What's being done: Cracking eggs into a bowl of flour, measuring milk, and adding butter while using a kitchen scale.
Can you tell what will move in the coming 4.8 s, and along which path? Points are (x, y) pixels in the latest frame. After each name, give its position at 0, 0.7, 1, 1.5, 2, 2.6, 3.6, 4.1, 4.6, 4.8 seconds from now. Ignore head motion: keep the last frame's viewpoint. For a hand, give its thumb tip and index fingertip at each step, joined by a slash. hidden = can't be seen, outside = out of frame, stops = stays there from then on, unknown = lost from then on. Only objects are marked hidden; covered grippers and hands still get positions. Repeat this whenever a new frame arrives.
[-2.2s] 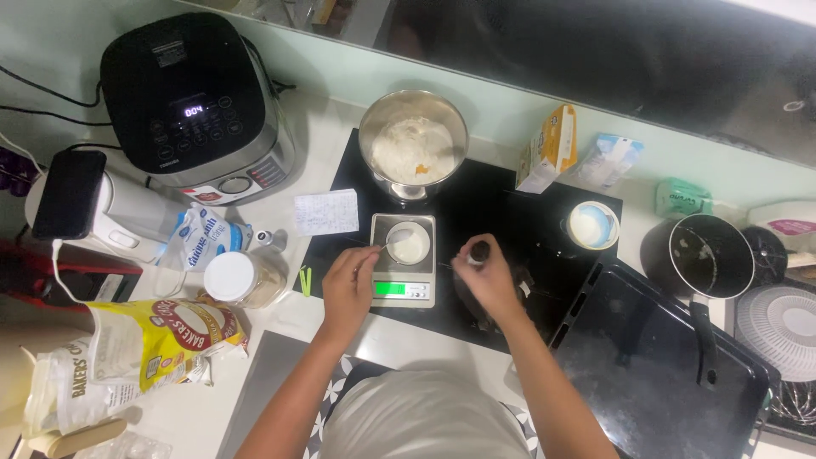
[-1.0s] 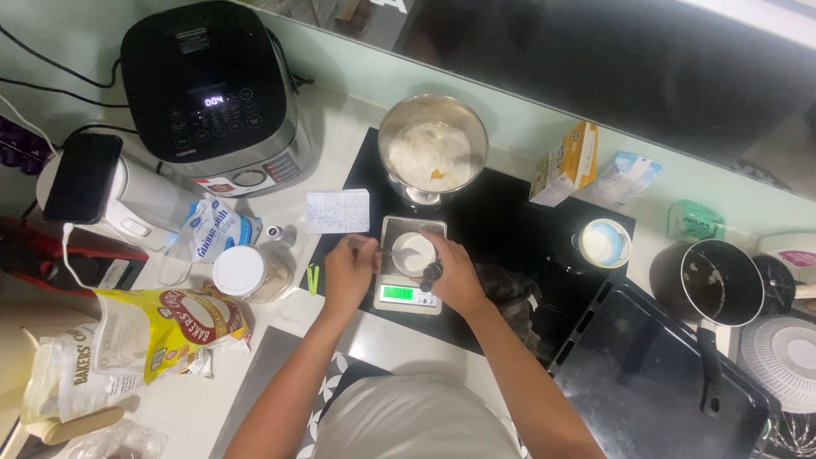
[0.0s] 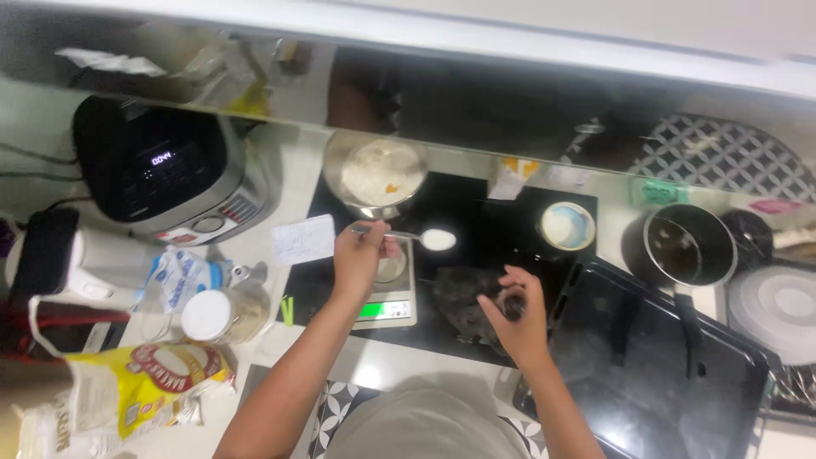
metal spoon: (408, 236) (553, 227) (478, 217) (358, 266) stops
small dark bottle with white label: (513, 306) (601, 348) (551, 318) (444, 291) (426, 280) (425, 292) (399, 256) (389, 258) stops
left hand: (380, 223)/(386, 229) (557, 222)/(558, 220) (450, 214)/(455, 215) (332, 259)/(334, 266) (399, 351)/(393, 313) (400, 335)/(394, 312) (314, 334)/(313, 339) stops
right hand: (481, 300)/(507, 271) (577, 345)/(602, 334) (537, 330)/(555, 312) (445, 304)/(438, 286) (427, 298)/(423, 283) (409, 302)/(425, 284) (398, 266)/(400, 250) (395, 267)/(395, 254) stops

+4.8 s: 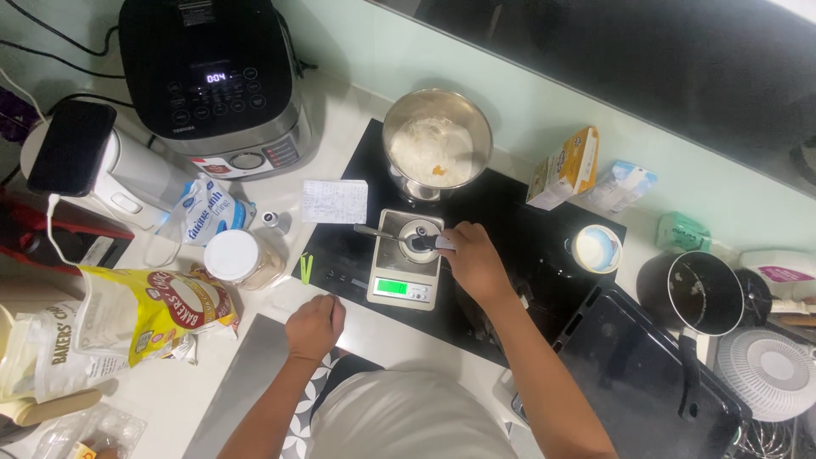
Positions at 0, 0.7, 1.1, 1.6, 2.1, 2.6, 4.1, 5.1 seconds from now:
metal spoon: (391, 237) (391, 237) (391, 237) (391, 237) (391, 237) (391, 237) (421, 256) (429, 252)
small dark bottle with white label: (435, 242) (438, 242) (441, 241) (437, 238) (445, 240) (448, 238) (496, 226) (496, 226)
small white cup: (420, 241) (420, 241) (420, 241) (420, 241) (420, 241) (420, 241) (432, 260) (457, 264)
left hand: (337, 301)/(334, 306) (336, 301)/(333, 305) (336, 300)/(334, 305) (337, 302)/(333, 306) (337, 302)/(333, 305) (338, 301)/(333, 308) (425, 250)/(430, 244) (421, 244)/(427, 246)
right hand: (440, 253)/(444, 237) (442, 252)/(444, 235) (445, 251)/(446, 232) (443, 249)/(444, 230) (445, 252)/(446, 233) (446, 250)/(448, 228) (422, 284)/(446, 237) (444, 291)/(479, 241)

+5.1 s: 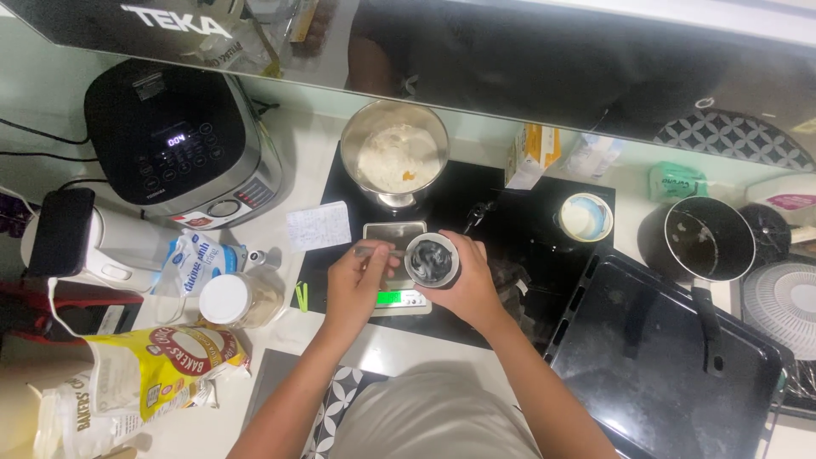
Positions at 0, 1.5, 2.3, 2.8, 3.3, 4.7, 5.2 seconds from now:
metal spoon: (400, 255) (398, 247) (362, 185) (312, 159) (321, 163) (345, 157) (348, 156)
small white cup: (431, 260) (431, 249) (421, 189) (394, 140) (383, 148) (377, 139) (379, 140)
left hand: (381, 249)/(390, 250) (379, 236)/(389, 241) (337, 180)/(351, 179) (290, 164)/(301, 159) (309, 171)/(318, 167) (335, 190)/(346, 162) (334, 192)/(346, 163)
right hand: (420, 289)/(441, 234) (418, 280)/(444, 220) (409, 223)/(432, 155) (398, 169)/(393, 108) (402, 168)/(369, 118) (389, 166)/(359, 122) (406, 152)/(355, 126)

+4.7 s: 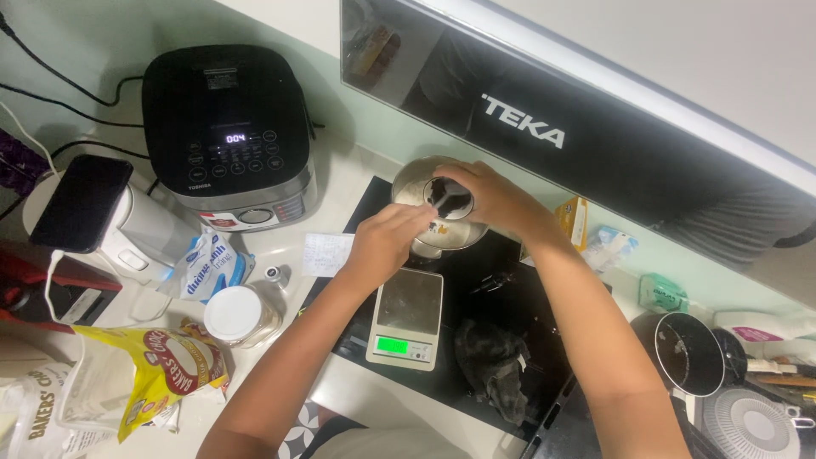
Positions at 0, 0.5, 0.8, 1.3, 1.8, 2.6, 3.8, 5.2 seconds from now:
metal spoon: (431, 209) (435, 209) (426, 206) (423, 206) (426, 209) (447, 210) (427, 198) (566, 343)
small white cup: (450, 196) (454, 199) (451, 195) (452, 198) (453, 198) (468, 193) (454, 194) (627, 363)
left hand: (406, 236)/(430, 214) (405, 238)/(432, 215) (401, 225)/(416, 207) (399, 220)/(410, 205) (401, 224)/(411, 211) (425, 243)/(445, 210) (407, 221)/(416, 200) (536, 329)/(547, 315)
right hand: (451, 223)/(436, 175) (472, 215)/(435, 179) (474, 210)/(431, 181) (465, 208)/(430, 186) (472, 207)/(435, 182) (465, 224)/(464, 164) (471, 204)/(437, 175) (597, 371)/(657, 358)

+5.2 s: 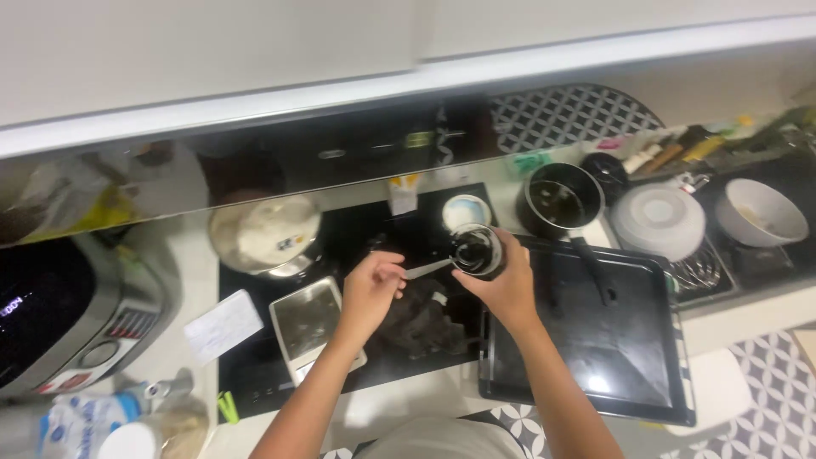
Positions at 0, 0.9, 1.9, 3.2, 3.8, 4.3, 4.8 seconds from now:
metal spoon: (430, 266) (481, 276) (468, 260) (368, 238) (211, 222) hidden hidden
small white cup: (476, 251) (511, 250) (498, 238) (398, 221) (253, 215) (261, 223) (265, 223)
blue and white yogurt tub: (465, 213) (496, 206) (492, 205) (463, 213) stops
left hand: (398, 273)/(401, 255) (473, 215)/(471, 190) (476, 209)/(476, 184) (359, 239)/(362, 230) (186, 216)/(202, 223) (208, 223)/(211, 223) (214, 229)/(218, 219)
right hand: (458, 274)/(494, 231) (505, 275)/(517, 229) (490, 260)/(503, 213) (395, 253)/(401, 195) (245, 230)/(259, 199) (257, 238)/(269, 207) (254, 235)/(266, 201)

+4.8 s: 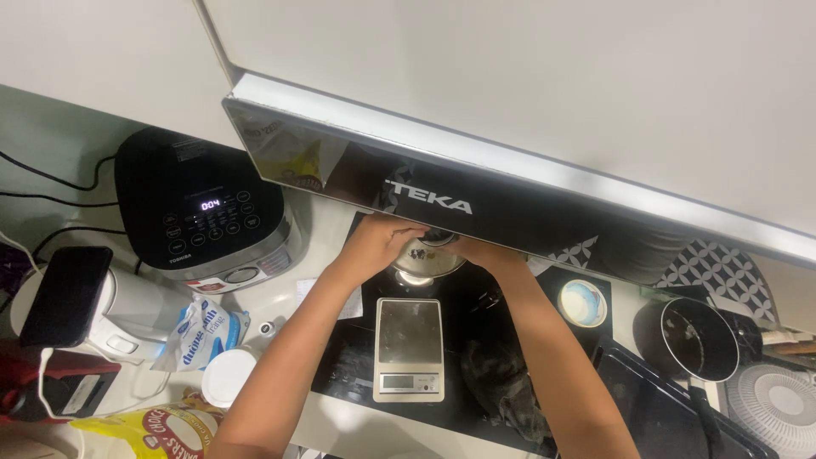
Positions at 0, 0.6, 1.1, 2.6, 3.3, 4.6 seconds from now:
left hand: (417, 230)/(422, 222) (399, 234)/(402, 225) (410, 227)/(412, 220) (413, 214)/(410, 220) (410, 216)/(407, 221) (393, 217)/(396, 211)

